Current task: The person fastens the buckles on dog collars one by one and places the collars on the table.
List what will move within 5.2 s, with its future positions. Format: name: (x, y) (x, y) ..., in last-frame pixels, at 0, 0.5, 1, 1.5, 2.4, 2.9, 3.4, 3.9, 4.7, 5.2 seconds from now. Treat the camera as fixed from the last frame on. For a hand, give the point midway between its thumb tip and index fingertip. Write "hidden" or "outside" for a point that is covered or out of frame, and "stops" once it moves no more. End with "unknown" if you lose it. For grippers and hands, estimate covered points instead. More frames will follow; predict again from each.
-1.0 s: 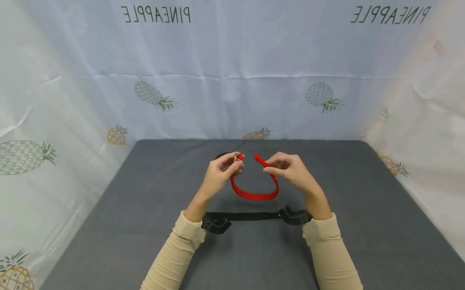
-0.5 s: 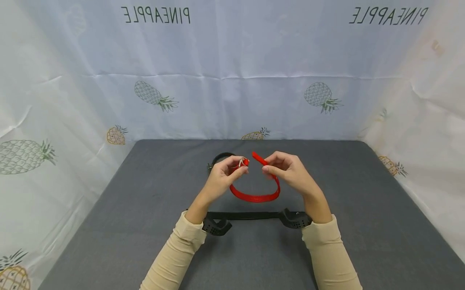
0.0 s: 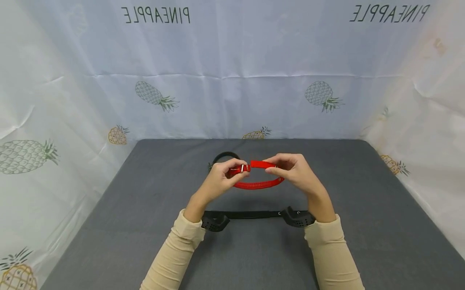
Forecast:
red dog collar: (256, 176) (256, 175) (256, 176) (254, 179) (248, 184) (251, 180) stops
left hand: (248, 175) (248, 176) (248, 177) (249, 178) (248, 179) (248, 172) (246, 169) (246, 169) (246, 170) (239, 163)
right hand: (265, 168) (264, 172) (263, 174) (258, 177) (243, 175) (249, 170) (253, 168) (247, 169) stops

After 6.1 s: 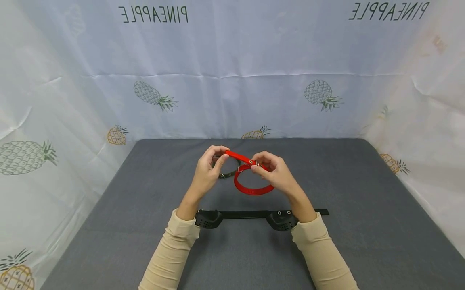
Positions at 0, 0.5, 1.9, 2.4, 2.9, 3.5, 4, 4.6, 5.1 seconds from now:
red dog collar: (254, 176) (255, 176) (247, 180) (246, 180) (247, 180) (246, 173) (245, 172) (245, 175) (244, 177)
left hand: (229, 154) (232, 155) (244, 167) (243, 168) (247, 169) (245, 168) (244, 166) (247, 170) (248, 173)

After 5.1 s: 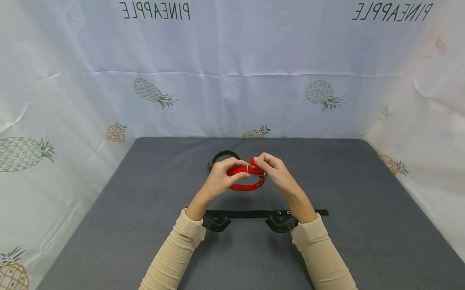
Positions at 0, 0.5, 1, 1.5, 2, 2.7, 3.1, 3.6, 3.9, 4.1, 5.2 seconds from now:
red dog collar: (246, 176) (245, 177) (246, 177) (244, 177) (246, 177) (242, 170) (243, 169) (256, 157) (261, 154) (261, 155) (259, 159)
left hand: (249, 173) (248, 173) (249, 174) (247, 171) (248, 172) (238, 160) (233, 156) (221, 150) stops
right hand: (257, 165) (256, 168) (255, 170) (253, 169) (253, 171) (256, 166) (258, 164) (266, 157) (270, 154) (269, 156) (266, 163)

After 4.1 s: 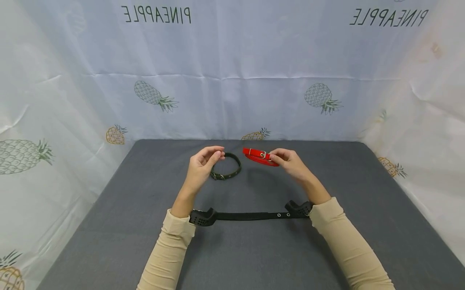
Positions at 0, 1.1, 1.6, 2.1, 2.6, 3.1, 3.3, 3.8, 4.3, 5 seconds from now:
red dog collar: (261, 157) (259, 160) (259, 164) stops
left hand: (221, 152) (223, 154) (223, 154) (223, 154) (223, 153) (221, 154) (218, 159) (211, 180) (205, 201) (200, 220)
right hand: (269, 157) (265, 165) (263, 172) (261, 177) (263, 173) (273, 171) (278, 177) (297, 191) (310, 207) (315, 219)

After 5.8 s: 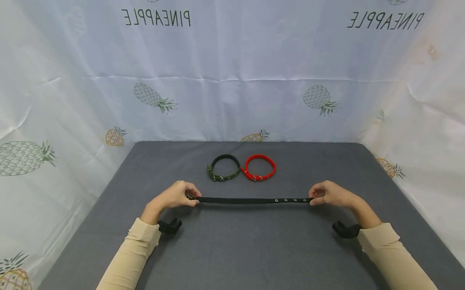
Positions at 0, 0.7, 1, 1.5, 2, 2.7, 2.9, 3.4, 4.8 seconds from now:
black dog collar: (254, 201) (255, 180) (256, 175) (258, 176) (255, 179) (256, 186) (258, 190) (263, 188) (262, 185)
left hand: (197, 204) (198, 183) (202, 177) (207, 167) (212, 156) (230, 156) (235, 158) (243, 168) (249, 184)
right hand: (312, 205) (316, 187) (315, 180) (309, 165) (298, 162) (280, 162) (279, 163) (271, 166) (257, 180)

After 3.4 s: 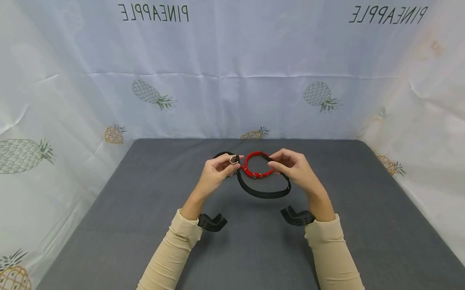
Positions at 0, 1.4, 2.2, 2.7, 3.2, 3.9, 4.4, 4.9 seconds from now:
left hand: (241, 166) (248, 182) (247, 184) (246, 184) (246, 182) (249, 174) (247, 171) (247, 171)
right hand: (270, 164) (256, 178) (254, 180) (250, 182) (250, 179) (255, 174) (256, 169) (254, 168)

